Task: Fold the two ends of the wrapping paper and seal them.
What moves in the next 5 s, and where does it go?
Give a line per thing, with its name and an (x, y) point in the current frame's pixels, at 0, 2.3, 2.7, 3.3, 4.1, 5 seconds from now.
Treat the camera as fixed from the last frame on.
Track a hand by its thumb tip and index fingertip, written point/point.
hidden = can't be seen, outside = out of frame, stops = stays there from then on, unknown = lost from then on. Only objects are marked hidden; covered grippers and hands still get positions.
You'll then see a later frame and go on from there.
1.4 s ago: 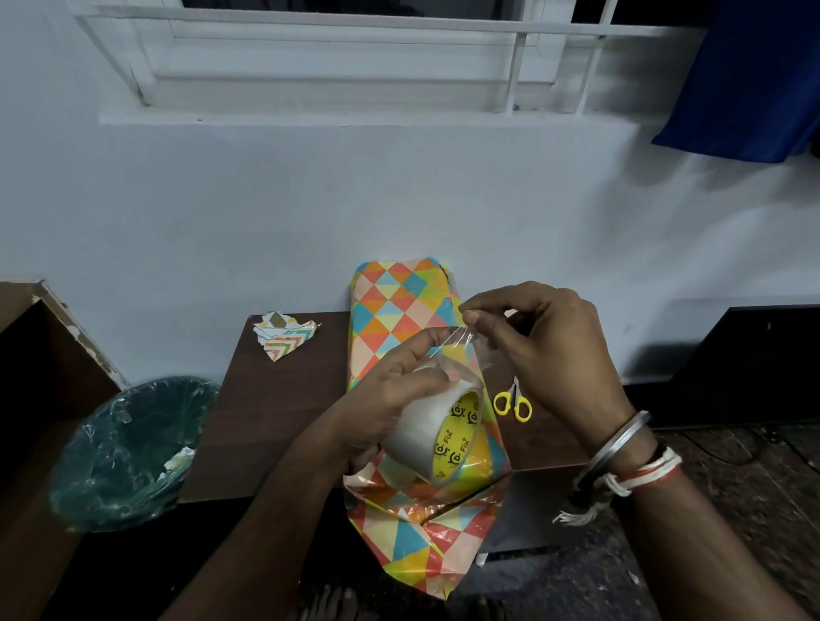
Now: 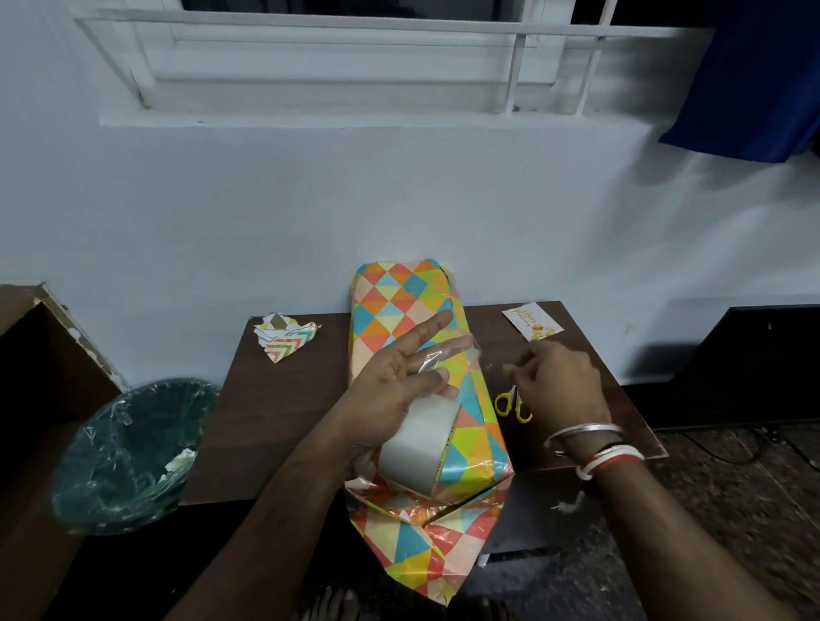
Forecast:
roll of clear tape: (420, 444) hidden hidden hidden (386, 452) (382, 460)
yellow-handled scissors: (514, 399) (514, 399) hidden hidden (478, 439) (505, 435)

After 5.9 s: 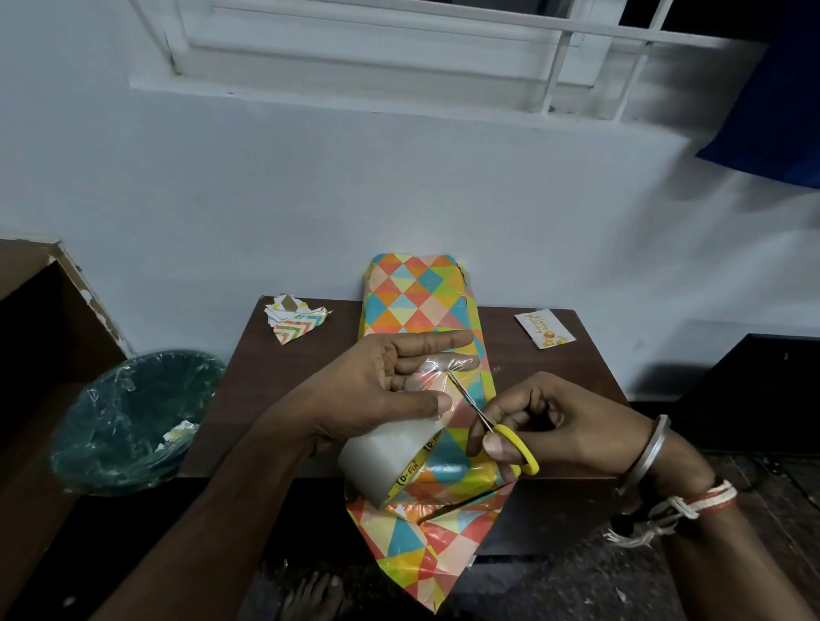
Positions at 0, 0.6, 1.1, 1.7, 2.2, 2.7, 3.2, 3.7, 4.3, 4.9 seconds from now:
roll of clear tape: (389, 458) (390, 459) (390, 461) (391, 462) (391, 462) (389, 468) (361, 514) outside outside (311, 602)
yellow-handled scissors: (500, 433) (493, 425) (490, 422) (505, 394) (522, 415) stops
left hand: (441, 407)/(467, 344) (440, 402)/(463, 340) (439, 404)/(465, 342) (438, 396)/(452, 318) (440, 396)/(448, 296) (443, 404)/(455, 296) (413, 438)/(411, 329) (349, 531)/(339, 404) (350, 542)/(337, 411) (358, 515)/(348, 402)
right hand: (481, 443)/(473, 445) (479, 441)/(467, 432) (478, 439)/(462, 433) (486, 398)/(477, 378) (528, 375)/(525, 378) (463, 326)/(465, 335) (498, 361)/(495, 342) outside/(457, 552) outside/(406, 564) (444, 595)/(401, 524)

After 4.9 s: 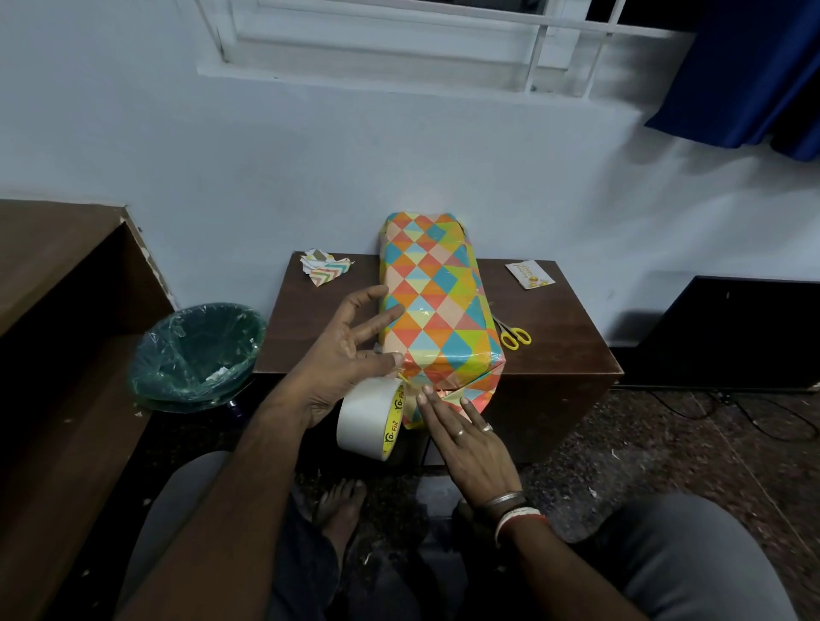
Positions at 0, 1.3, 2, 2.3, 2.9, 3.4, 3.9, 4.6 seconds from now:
roll of clear tape: (372, 417) (366, 434) (367, 441) (395, 466) (377, 467) (383, 463) (392, 470) (400, 461)
left hand: (400, 363)/(388, 297) (405, 386)/(404, 323) (414, 395)/(424, 361) (431, 421)/(428, 394) (412, 420)/(400, 389) (425, 421)/(412, 388) (432, 427)/(425, 393) (435, 418)/(420, 377)
right hand: (455, 438)/(424, 391) (460, 403)/(447, 328) (442, 370)/(476, 297) (451, 370)/(475, 295) (457, 368)/(476, 295) (458, 370)/(476, 294) (462, 372)/(471, 293) (477, 376)/(479, 374)

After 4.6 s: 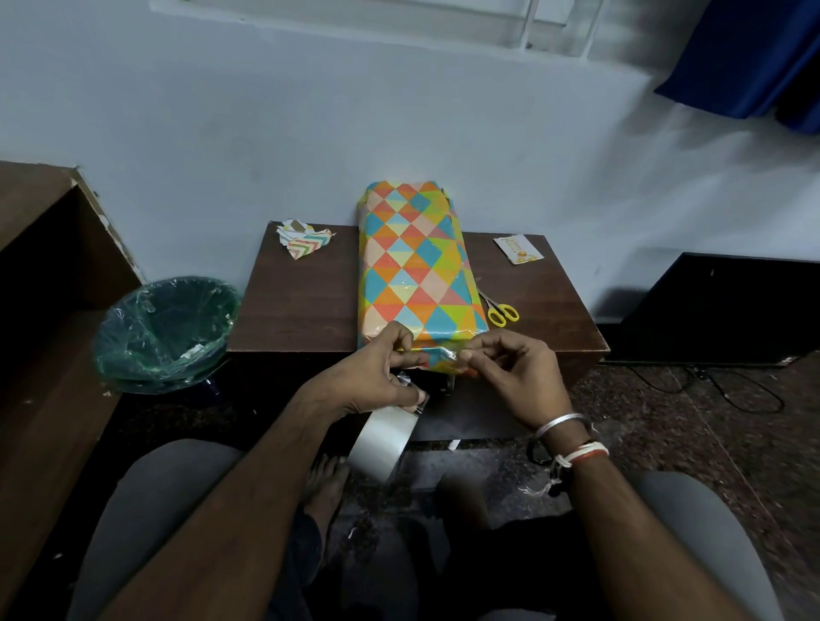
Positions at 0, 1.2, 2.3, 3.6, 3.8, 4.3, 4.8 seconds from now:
roll of clear tape: (383, 443) (378, 441) (389, 440) (409, 415) (418, 394) (436, 412) (431, 395)
left hand: (420, 399)/(405, 356) (413, 393)/(402, 350) (426, 396)/(403, 352) (452, 374)/(420, 332) (454, 359)/(426, 325) (457, 372)/(436, 296) (445, 350)/(432, 276)
right hand: (464, 355)/(466, 353) (444, 352)/(456, 334) (467, 335)/(479, 311) (440, 327)/(437, 330) (453, 308)/(449, 310) (467, 305)/(467, 305) (499, 302)/(506, 303)

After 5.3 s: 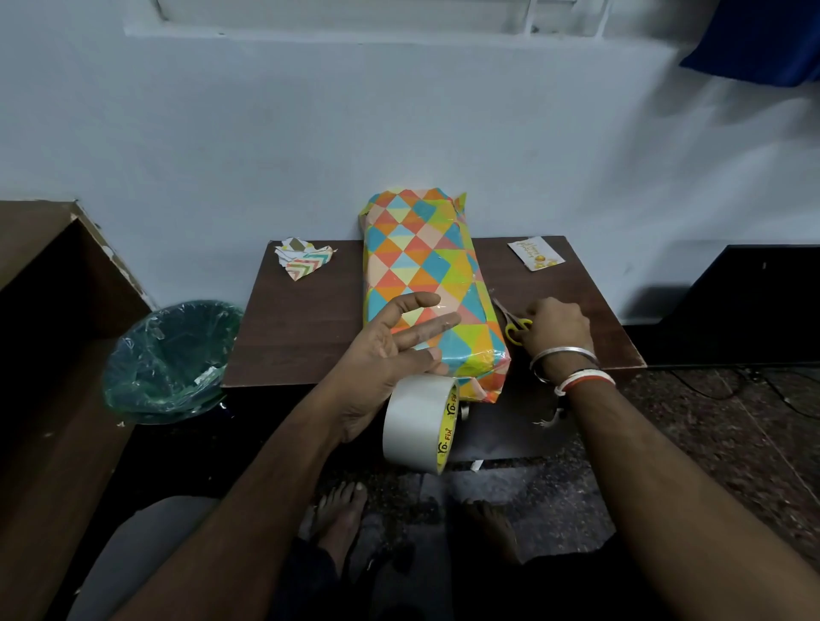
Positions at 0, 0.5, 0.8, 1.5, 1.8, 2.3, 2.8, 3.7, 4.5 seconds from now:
roll of clear tape: (420, 424) (406, 432) (395, 429) (406, 432) (406, 434) (406, 435) (406, 439) (404, 430) (395, 426)
yellow-handled scissors: (512, 324) (528, 325) (523, 383) (510, 384) (503, 381) (500, 385) (493, 381) (526, 341) hidden
left hand: (439, 358)/(438, 309) (450, 375)/(455, 318) (439, 377)/(448, 313) (442, 373)/(454, 309) (443, 375)/(457, 311) (445, 378)/(459, 313) (448, 383)/(462, 316) (437, 369)/(431, 294) (432, 369)/(421, 295)
right hand: (522, 328)/(532, 322) (510, 337)/(529, 329) (510, 381)/(511, 397) (498, 393)/(493, 404) (495, 391)/(483, 409) (493, 399)/(485, 410) (487, 391)/(475, 406) (546, 337)/(544, 335) (462, 326)/(468, 290)

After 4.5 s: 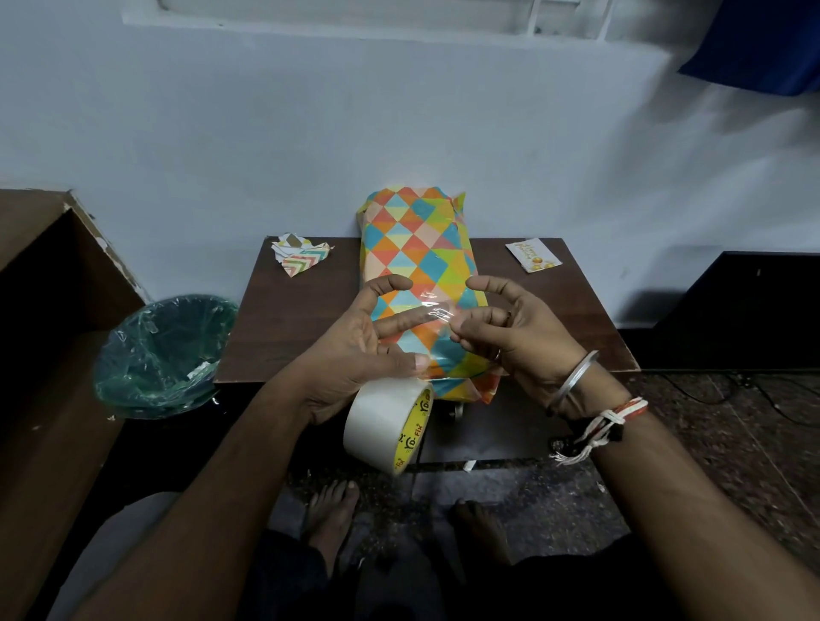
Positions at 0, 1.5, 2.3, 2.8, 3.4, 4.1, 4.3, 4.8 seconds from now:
roll of clear tape: (388, 425) (392, 509) (405, 500) (411, 502) (411, 501) (425, 457) (424, 450) (440, 439)
left hand: (426, 369)/(417, 294) (444, 463)/(432, 414) (450, 455)/(429, 408) (454, 454)/(429, 408) (453, 443)/(413, 386) (455, 388)/(423, 358) (450, 374)/(424, 353) (462, 389)/(427, 353)
right hand: (457, 325)/(464, 290) (477, 392)/(483, 387) (501, 372)/(503, 329) (509, 377)/(506, 337) (452, 391)/(440, 419) (450, 367)/(455, 368) (453, 357)/(459, 359) (463, 343)/(464, 343)

